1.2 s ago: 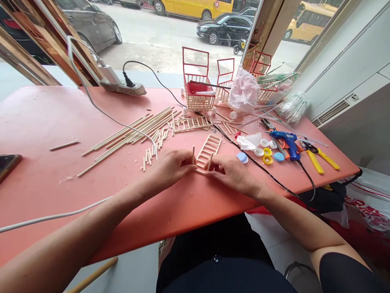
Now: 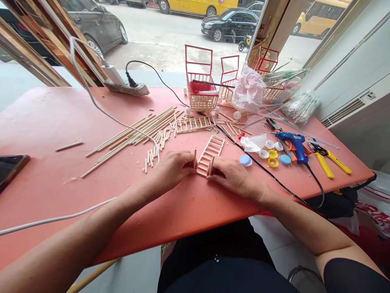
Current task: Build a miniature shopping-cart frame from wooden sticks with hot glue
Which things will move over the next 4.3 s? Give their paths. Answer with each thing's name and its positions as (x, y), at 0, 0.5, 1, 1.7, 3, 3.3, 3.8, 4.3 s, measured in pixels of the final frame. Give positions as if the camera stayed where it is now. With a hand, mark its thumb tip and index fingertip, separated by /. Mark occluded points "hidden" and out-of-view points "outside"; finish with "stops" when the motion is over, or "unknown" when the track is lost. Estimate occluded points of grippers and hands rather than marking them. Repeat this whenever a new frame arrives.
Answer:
left hand: (193, 169)/(194, 172) (192, 168)/(193, 171) (191, 169)/(193, 171) (191, 169)/(192, 171) (192, 169)/(192, 174) (191, 169)/(191, 173) (189, 167)/(189, 172) (186, 161)/(187, 166)

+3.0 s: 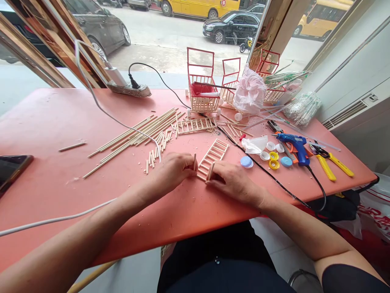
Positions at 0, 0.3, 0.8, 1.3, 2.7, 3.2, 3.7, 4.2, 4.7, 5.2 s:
wooden ladder frame with two upright posts: (212, 160) (212, 160) (211, 161) (213, 163) (218, 163) (218, 165) stops
left hand: (193, 170)/(193, 175) (192, 170)/(192, 174) (190, 168)/(190, 173) (187, 162)/(188, 168) (196, 162)/(193, 166) (195, 162)/(193, 167) (194, 161)/(194, 166) (193, 161)/(195, 167) (197, 163)/(192, 167) (199, 163)/(197, 164)
right hand: (208, 181)/(210, 182) (208, 181)/(211, 182) (209, 182)/(209, 183) (210, 177)/(212, 179) (204, 177)/(203, 179) (201, 177)/(202, 179) (201, 176)/(202, 178) (202, 174)/(201, 179) (214, 160)/(210, 160) (201, 127)/(195, 125)

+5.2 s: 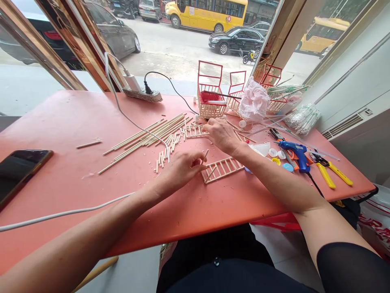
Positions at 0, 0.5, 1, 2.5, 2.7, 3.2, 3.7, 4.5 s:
flat wooden ladder panel: (200, 131) (200, 131) (230, 137) (220, 152) (220, 152) (221, 154) (221, 155) (215, 135)
left hand: (205, 165)/(203, 166) (206, 165)/(202, 168) (209, 164)/(206, 164) (210, 154)/(211, 159) (210, 155)/(211, 160) (210, 155)/(211, 161) (211, 155)/(211, 161) (207, 168)/(206, 163)
right hand: (207, 132)/(202, 130) (206, 130)/(204, 132) (233, 134)/(234, 137) (236, 158)/(233, 158) (236, 158)/(232, 159) (235, 160)/(231, 160) (234, 161)/(230, 161) (221, 136)/(221, 139)

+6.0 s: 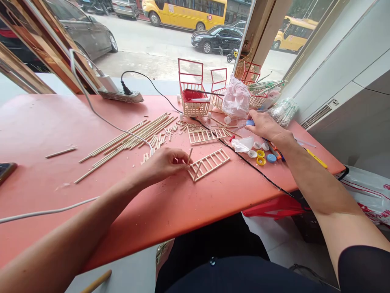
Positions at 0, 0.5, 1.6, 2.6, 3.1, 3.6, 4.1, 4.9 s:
pale blue bottle cap: (250, 123) (247, 122) (240, 132) (248, 140) stops
crumpled white tissue: (242, 144) (242, 144) (242, 144) (259, 107) (257, 117) (253, 118) stops
left hand: (191, 165)/(190, 167) (191, 165)/(190, 167) (191, 166)/(191, 168) (191, 166)/(191, 168) (190, 165)/(190, 168) (188, 165)/(188, 164) (192, 165)/(187, 170) (192, 174)/(193, 178)
right hand: (246, 127)/(247, 120) (245, 125)/(242, 121) (237, 134)/(237, 129) (261, 112)/(265, 114) (263, 111)/(262, 105) (212, 173)/(206, 170) (194, 182)/(199, 181) (207, 180)/(212, 181)

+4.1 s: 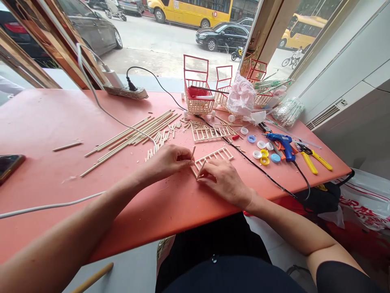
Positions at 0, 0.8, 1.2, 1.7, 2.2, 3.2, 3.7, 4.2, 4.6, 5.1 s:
left hand: (195, 162)/(190, 167) (195, 172)/(196, 175) (202, 172)/(199, 178) (201, 173)/(198, 178) (200, 172)/(199, 177) (200, 172)/(197, 177) (199, 172)/(198, 178) (198, 171)/(196, 174) (202, 170)/(200, 177) (202, 170)/(198, 178)
right hand: (197, 179)/(201, 179) (210, 178)/(215, 180) (213, 176)/(218, 179) (213, 176)/(219, 179) (214, 176)/(219, 179) (213, 172)/(215, 177) stops

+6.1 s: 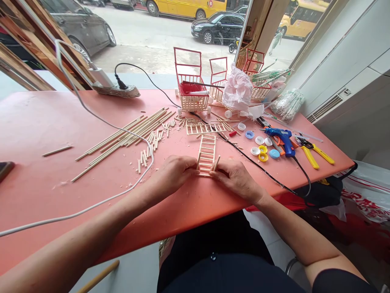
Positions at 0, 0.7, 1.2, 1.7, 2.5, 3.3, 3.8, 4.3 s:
right hand: (209, 172)/(215, 179) (209, 172)/(213, 178) (208, 172)/(213, 179) (209, 172)/(211, 178) (210, 173)/(216, 179) (210, 177)/(214, 181) (286, 145)/(284, 143) (285, 137)/(288, 146)

